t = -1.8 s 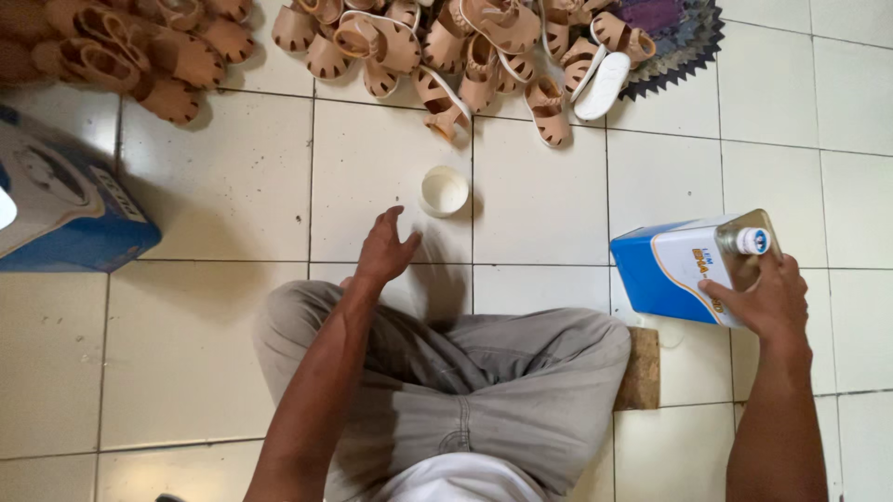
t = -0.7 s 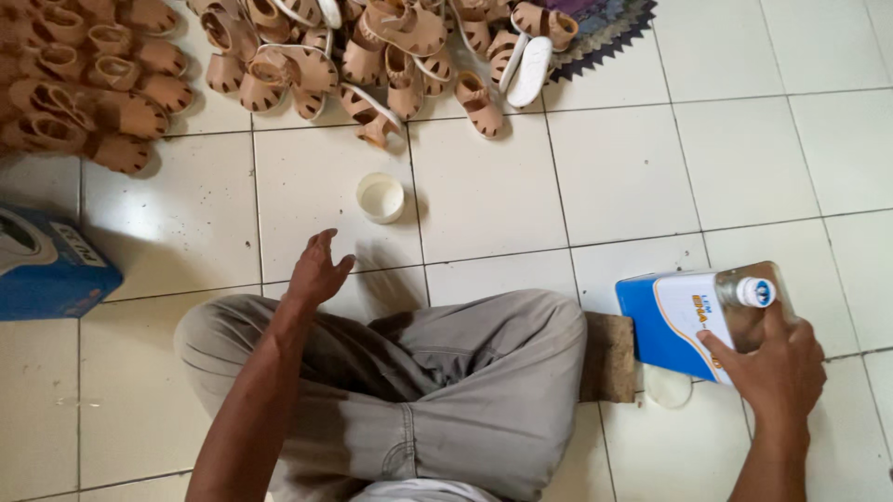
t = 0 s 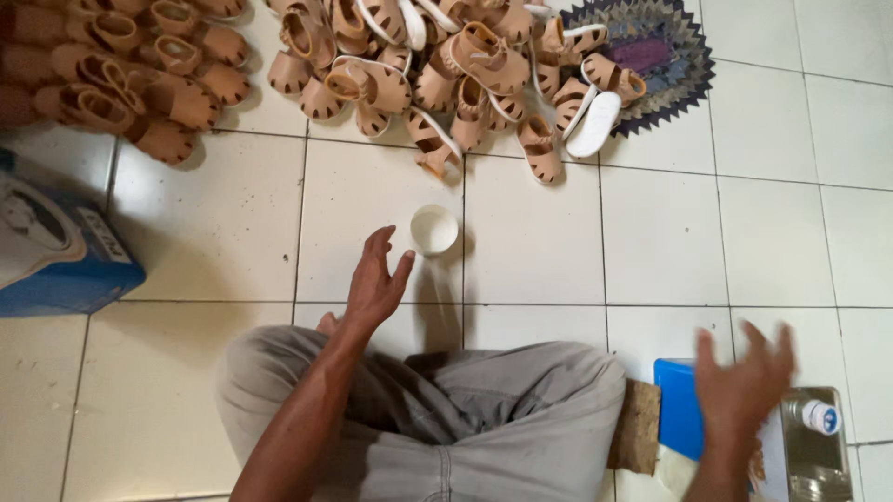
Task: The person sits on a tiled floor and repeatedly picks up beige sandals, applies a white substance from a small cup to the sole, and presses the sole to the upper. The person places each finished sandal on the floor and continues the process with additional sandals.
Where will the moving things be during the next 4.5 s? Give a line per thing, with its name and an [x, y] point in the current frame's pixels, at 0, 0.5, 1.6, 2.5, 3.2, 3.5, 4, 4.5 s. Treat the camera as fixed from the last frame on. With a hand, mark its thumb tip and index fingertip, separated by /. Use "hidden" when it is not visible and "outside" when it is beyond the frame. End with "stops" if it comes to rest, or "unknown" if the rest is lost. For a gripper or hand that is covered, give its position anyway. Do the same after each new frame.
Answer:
beige sandal with white sole: [540, 151] [540, 151] [432, 275] [450, 260] [450, 253] [447, 251] [448, 257] [398, 265]
left hand: [411, 254]/[391, 229] [374, 221]/[369, 217] [384, 234]/[431, 254] [438, 295]/[430, 274] [434, 273]/[430, 265] [429, 269]/[421, 263] [427, 281]/[423, 268] [392, 259]/[391, 250]
right hand: [699, 336]/[745, 330] [527, 173]/[543, 121] [455, 269]/[444, 260] [457, 255]/[449, 244] [447, 261]/[447, 256] [439, 260]/[439, 255] [446, 262]/[445, 257] [423, 261]/[436, 223]

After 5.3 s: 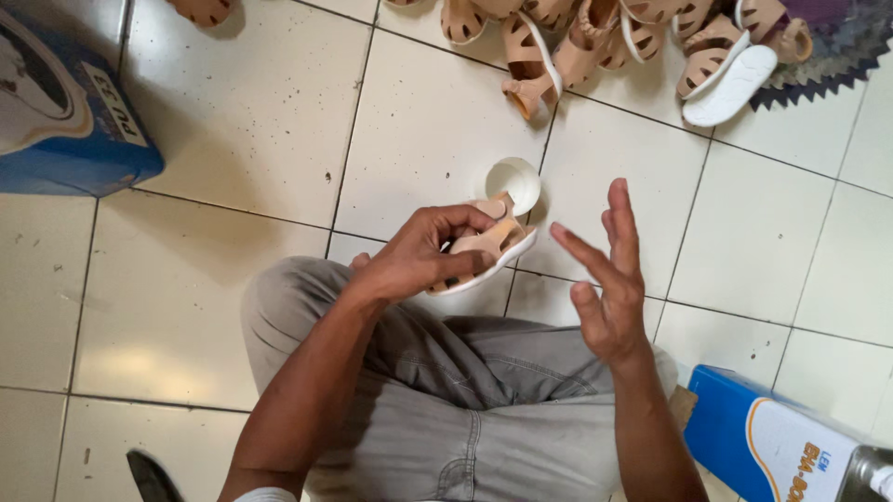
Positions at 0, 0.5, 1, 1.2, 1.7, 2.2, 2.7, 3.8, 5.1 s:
beige sandal with white sole: [481, 248] [519, 346] [516, 394] [513, 403] [515, 408] [515, 407] [454, 357] [488, 384] [506, 331]
left hand: [489, 265]/[495, 242] [523, 373]/[538, 344] [522, 426]/[547, 395] [518, 433]/[544, 405] [518, 442]/[540, 414] [514, 439]/[539, 414] [451, 382]/[466, 356] [484, 416]/[504, 389] [463, 277]/[488, 282]
right hand: [581, 281]/[559, 237] [579, 419]/[556, 336] [566, 467]/[552, 382] [559, 478]/[544, 396] [571, 471]/[552, 391] [568, 488]/[553, 408] [490, 225]/[513, 188] [546, 396]/[544, 340] [566, 395]/[634, 347]

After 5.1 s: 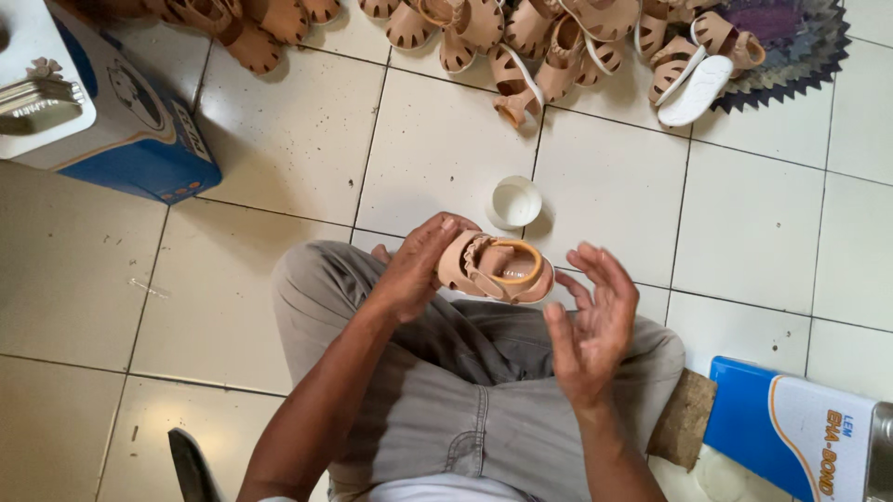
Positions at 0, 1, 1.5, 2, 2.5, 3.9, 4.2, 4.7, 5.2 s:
beige sandal with white sole: [494, 269] [451, 201] [458, 205] stops
left hand: [453, 219]/[478, 230] [436, 159]/[446, 183] [445, 166]/[451, 184] [451, 169]/[451, 182] [444, 166]/[445, 179] stops
right hand: [542, 303]/[593, 250] [503, 231]/[521, 221] [502, 260]/[489, 233] [491, 254]/[484, 237] [512, 238]/[519, 212] [492, 246]/[480, 226] [521, 233]/[517, 212] [508, 239]/[526, 237] [494, 244]/[484, 223]

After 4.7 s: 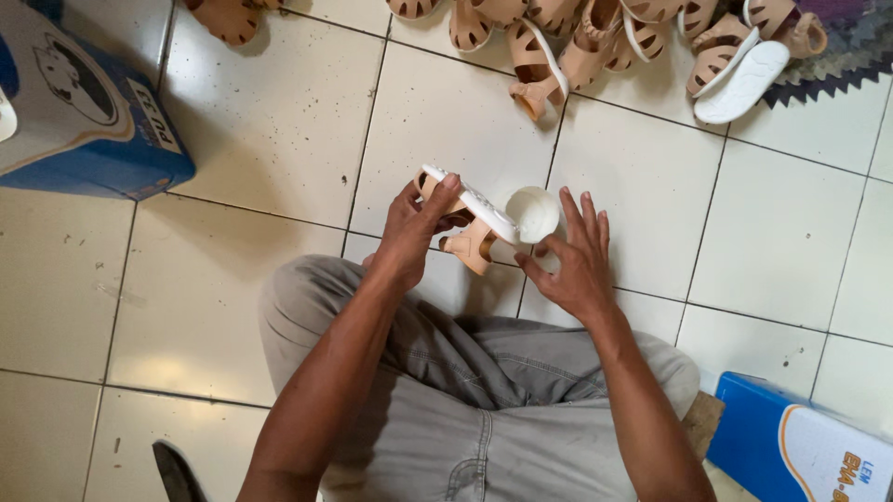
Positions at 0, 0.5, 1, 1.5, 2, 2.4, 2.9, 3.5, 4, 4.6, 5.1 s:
blue and white EHA-Bond glue can: [805, 449] [805, 449] [805, 449] [805, 449] [805, 449] [805, 449] [805, 449] [810, 459] outside [786, 483] [786, 483]
beige sandal with white sole: [467, 218] [470, 220] [473, 222] [470, 220] [506, 240] [527, 248] [516, 274] [477, 240] [583, 287] [730, 324] [855, 396]
left hand: [452, 183]/[455, 191] [454, 185]/[455, 191] [456, 188]/[456, 194] [453, 185]/[454, 193] [471, 225]/[465, 202] [512, 305]/[525, 277] [495, 239]/[518, 254] [487, 228]/[504, 240] [609, 291]/[621, 296] [769, 364]/[749, 333] [501, 257]/[495, 250]
right hand: [521, 260]/[540, 256] [507, 271]/[497, 249] [511, 271]/[501, 255] [514, 281]/[513, 261] [553, 232]/[584, 192] [572, 228]/[585, 200] [585, 247]/[587, 205] [839, 477]/outside outside [741, 369]/[834, 382] [849, 403]/outside

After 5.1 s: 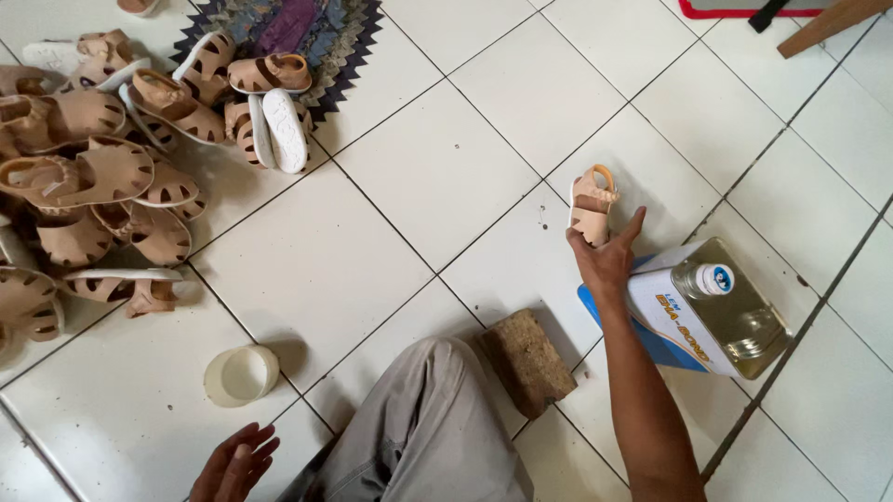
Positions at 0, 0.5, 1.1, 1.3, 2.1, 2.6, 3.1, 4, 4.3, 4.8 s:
beige sandal with white sole: [592, 206] [593, 203] [572, 210] stops
beige sandal with white sole: [285, 130] [285, 130] [286, 126] [291, 145] [229, 438] [229, 447] [246, 454] [258, 482] [257, 493] [259, 492]
left hand: [243, 439]/[254, 425] [152, 476]/[193, 448] [149, 451]/[213, 422] [153, 455]/[217, 422] outside/[191, 460] outside/[132, 471] outside/[167, 493] outside outside outside
right hand: [570, 232]/[651, 207] [564, 219]/[649, 203] [249, 152]/[295, 80] [265, 160]/[305, 103] outside/[164, 443] outside [191, 440]/[168, 406] outside outside outside

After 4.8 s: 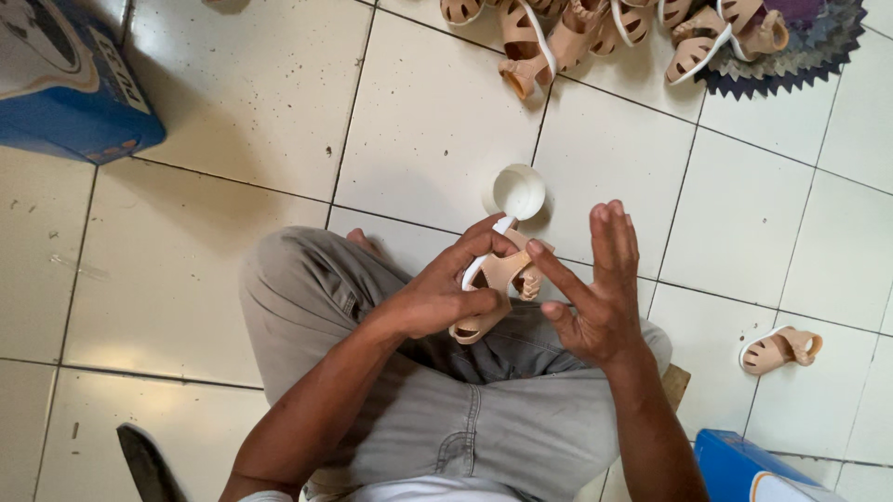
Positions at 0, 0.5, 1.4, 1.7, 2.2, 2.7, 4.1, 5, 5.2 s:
beige sandal with white sole: [494, 282] [495, 283] [498, 269] [496, 268] [504, 276] [495, 277] [465, 185] [464, 193] [464, 194]
left hand: [496, 306]/[516, 260] [496, 307]/[517, 263] [505, 276]/[500, 196] [499, 276]/[498, 199] [499, 271]/[504, 229] [483, 234]/[489, 218] [443, 159]/[444, 169] [451, 167]/[442, 181] [454, 171]/[442, 182]
right hand: [544, 305]/[532, 250] [544, 322]/[531, 264] [529, 279]/[595, 219] [525, 275]/[591, 217] [538, 271]/[598, 213] [540, 257]/[562, 196] [506, 228]/[527, 227] [499, 253]/[494, 228] [497, 256]/[493, 233]

